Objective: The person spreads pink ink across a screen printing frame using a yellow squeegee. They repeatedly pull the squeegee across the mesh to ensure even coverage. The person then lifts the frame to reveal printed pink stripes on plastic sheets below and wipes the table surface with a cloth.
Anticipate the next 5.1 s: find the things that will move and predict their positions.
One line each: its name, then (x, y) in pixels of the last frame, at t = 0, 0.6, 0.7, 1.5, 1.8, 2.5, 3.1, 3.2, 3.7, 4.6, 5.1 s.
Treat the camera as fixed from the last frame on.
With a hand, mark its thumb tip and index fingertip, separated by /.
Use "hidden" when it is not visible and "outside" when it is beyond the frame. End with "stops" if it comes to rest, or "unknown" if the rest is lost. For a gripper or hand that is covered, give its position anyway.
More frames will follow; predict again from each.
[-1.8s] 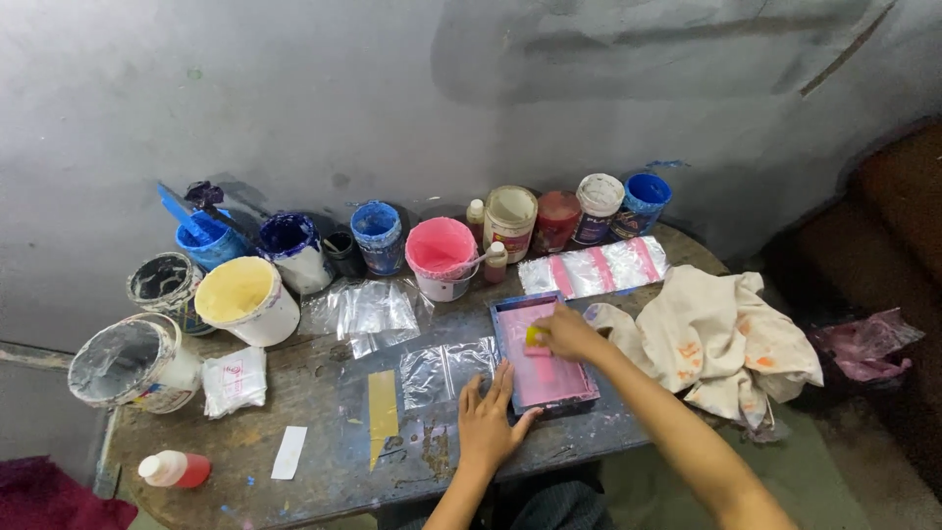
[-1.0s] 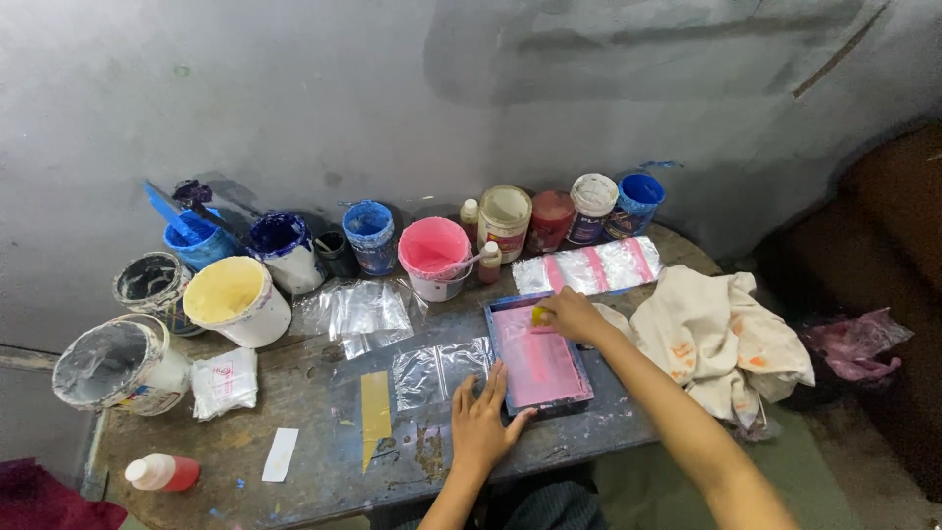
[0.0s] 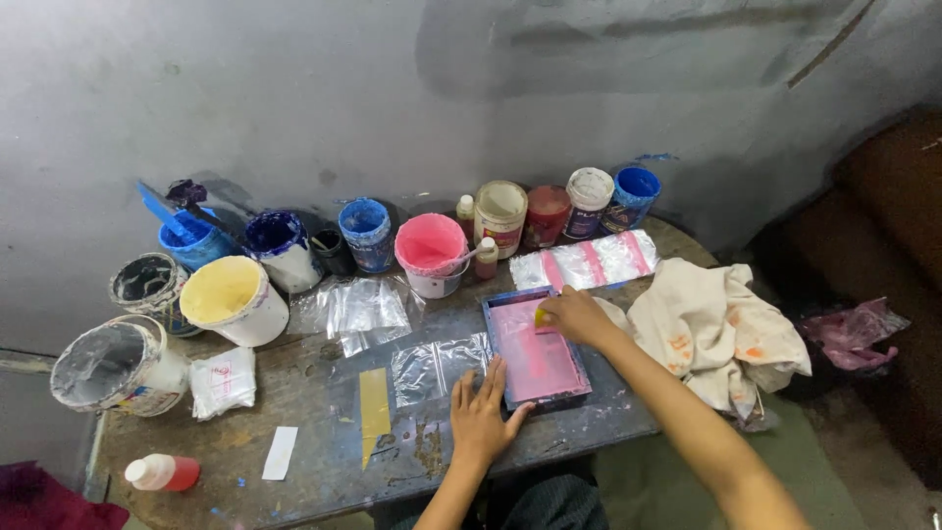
yellow squeegee: (542, 318) (559, 370) (559, 376) (574, 393) stops
blue screen printing frame with pink mesh: (536, 349) (536, 349) (536, 349) (536, 349) (536, 346) (538, 343) (540, 345) (542, 346) (548, 341) (527, 339) (472, 361)
left hand: (530, 406)/(502, 362) (530, 405)/(503, 362) (530, 406)/(502, 362) (500, 395)/(483, 360) (439, 393)/(430, 372) (443, 394)/(428, 374) (442, 395)/(428, 374) (442, 395)/(428, 373) (443, 395)/(428, 374) (421, 399)/(408, 380) (409, 399)/(401, 379)
right hand: (543, 318)/(542, 316) (563, 372)/(557, 369) (563, 376)/(557, 378) (587, 347)/(583, 340) (569, 360)/(580, 353) (580, 359)/(579, 356) (582, 356)/(584, 350) (585, 356)/(585, 352) (590, 355)/(592, 348) (571, 361)/(573, 351) (514, 375)/(515, 370)

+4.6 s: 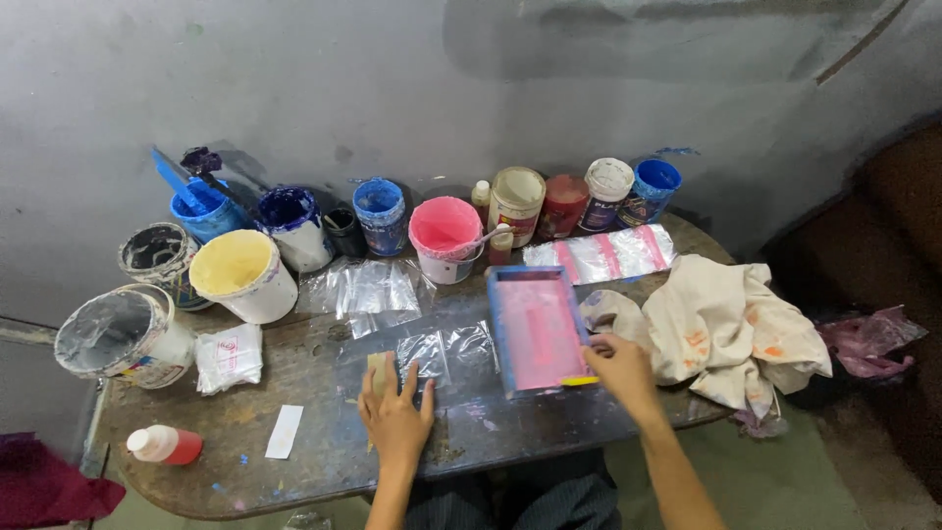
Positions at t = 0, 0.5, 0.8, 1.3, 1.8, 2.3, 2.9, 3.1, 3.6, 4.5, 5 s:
yellow squeegee: (580, 380) (580, 380) (580, 380) (580, 380) (580, 380) (580, 380) (511, 376) (507, 369) (495, 365) (471, 332) (470, 327)
blue screen printing frame with pink mesh: (540, 328) (483, 348) (485, 345) stops
left hand: (430, 385)/(417, 365) (418, 384)/(411, 363) (418, 385)/(410, 363) (418, 386)/(409, 363) (417, 385)/(408, 363) (414, 386)/(403, 362) (507, 407)/(447, 348) (502, 397)/(449, 350) stops
right hand: (585, 352)/(587, 343) (527, 364)/(527, 360) (525, 359)/(528, 357) (523, 358)/(527, 356) (529, 359)/(530, 357) (523, 351)/(535, 341) (516, 385)/(509, 383) (510, 376)/(511, 377) (500, 367)/(510, 377) (489, 345)/(481, 337) (487, 334)/(475, 334)

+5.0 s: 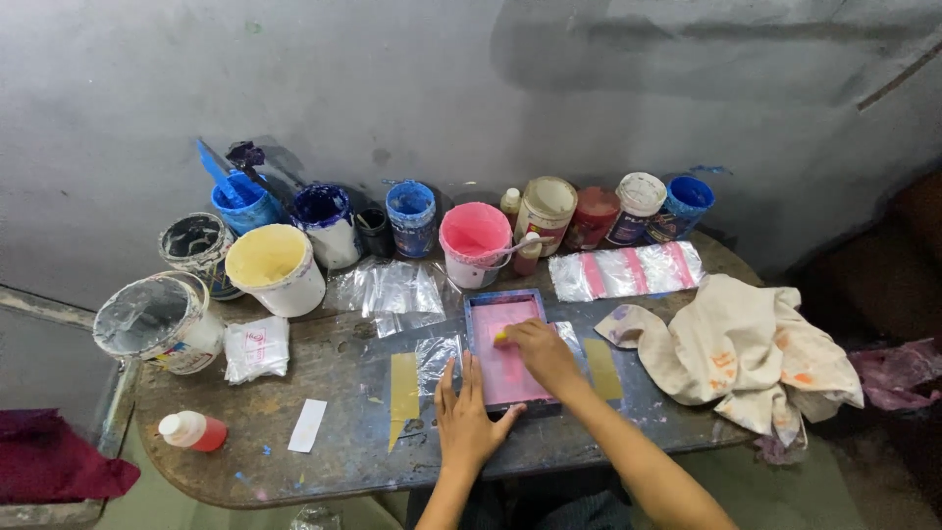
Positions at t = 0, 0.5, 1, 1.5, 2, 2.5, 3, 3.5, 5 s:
yellow squeegee: (502, 337) (505, 332) (512, 331) (503, 336) (515, 383) (504, 340) (504, 306) (497, 331) (525, 397)
right hand: (511, 343)/(498, 343) (523, 338)/(512, 330) (521, 340)/(515, 327) (522, 340)/(506, 333) (515, 390)/(509, 388) (509, 337)/(511, 340) (503, 307)/(503, 303) (493, 333)/(507, 344) (534, 402)/(530, 399)

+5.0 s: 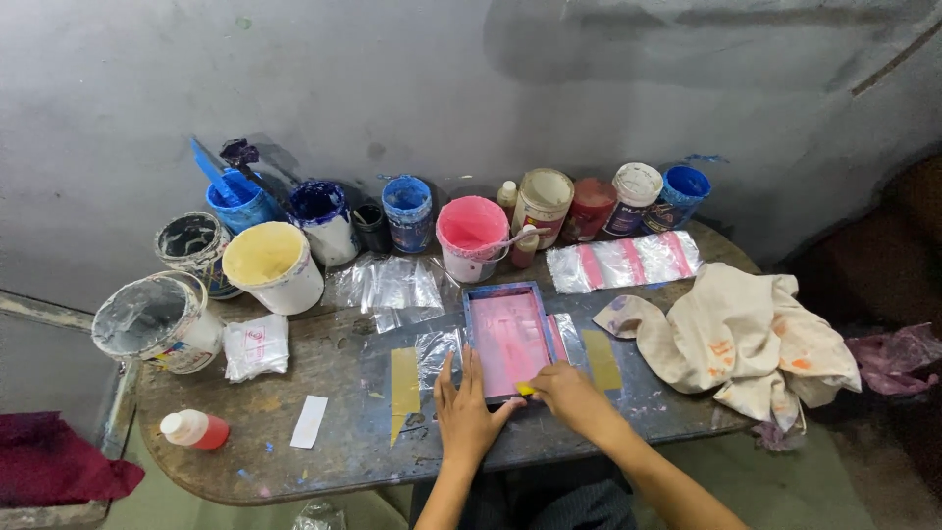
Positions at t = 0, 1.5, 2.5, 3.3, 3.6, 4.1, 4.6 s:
yellow squeegee: (525, 389) (496, 330) (514, 305) (519, 326) (523, 352) (517, 336) (497, 305)
right hand: (534, 394)/(530, 391) (520, 341)/(495, 326) (529, 307)/(509, 309) (524, 334)/(518, 328) (539, 358)/(520, 355) (524, 338)/(515, 331) (494, 307)/(499, 309)

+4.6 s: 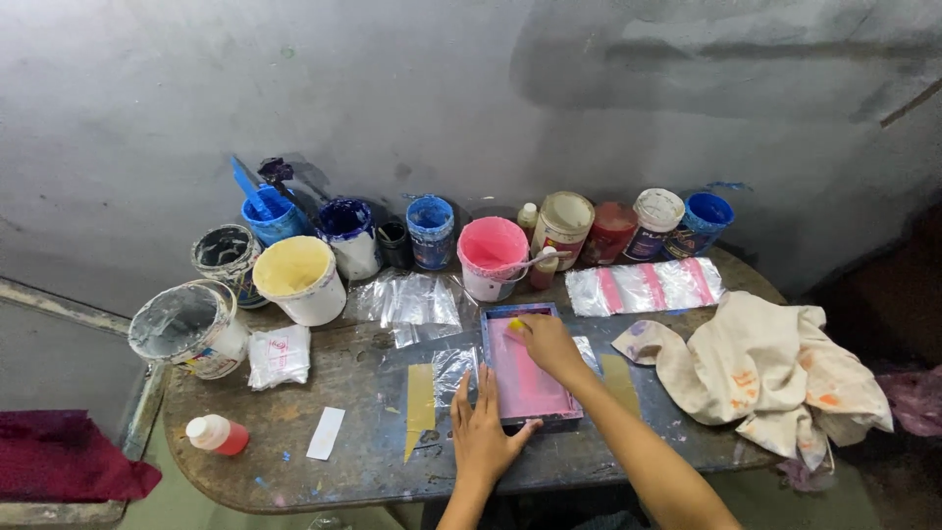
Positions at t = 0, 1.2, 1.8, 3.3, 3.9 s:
yellow squeegee: (515, 325) (517, 325) (524, 382) (524, 377) (525, 342)
left hand: (539, 421)/(489, 369) (539, 422)/(490, 369) (538, 423)/(488, 369) (517, 432)/(493, 341) (518, 432)/(492, 342)
right hand: (512, 327)/(516, 329) (536, 336)/(515, 318) (531, 396)/(522, 385) (537, 387)/(523, 381) (531, 350)/(522, 342)

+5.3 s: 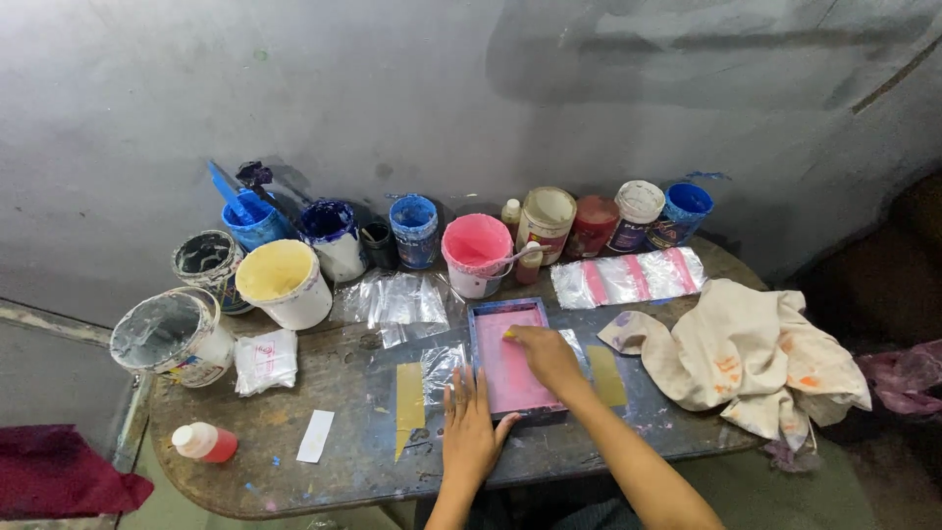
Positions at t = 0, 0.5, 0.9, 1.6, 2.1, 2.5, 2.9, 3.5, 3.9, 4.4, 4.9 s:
yellow squeegee: (509, 334) (516, 392) (511, 332) (521, 398) (506, 320) (505, 373) (518, 327) (507, 333) (505, 335) (504, 321) (507, 387)
right hand: (519, 341)/(506, 333) (538, 402)/(517, 390) (521, 340)/(513, 332) (534, 402)/(521, 398) (515, 327)/(503, 319) (516, 384)/(502, 375) (525, 329)/(515, 324) (510, 338)/(509, 332) (505, 341)/(509, 343) (505, 325)/(501, 322) (522, 396)/(506, 390)

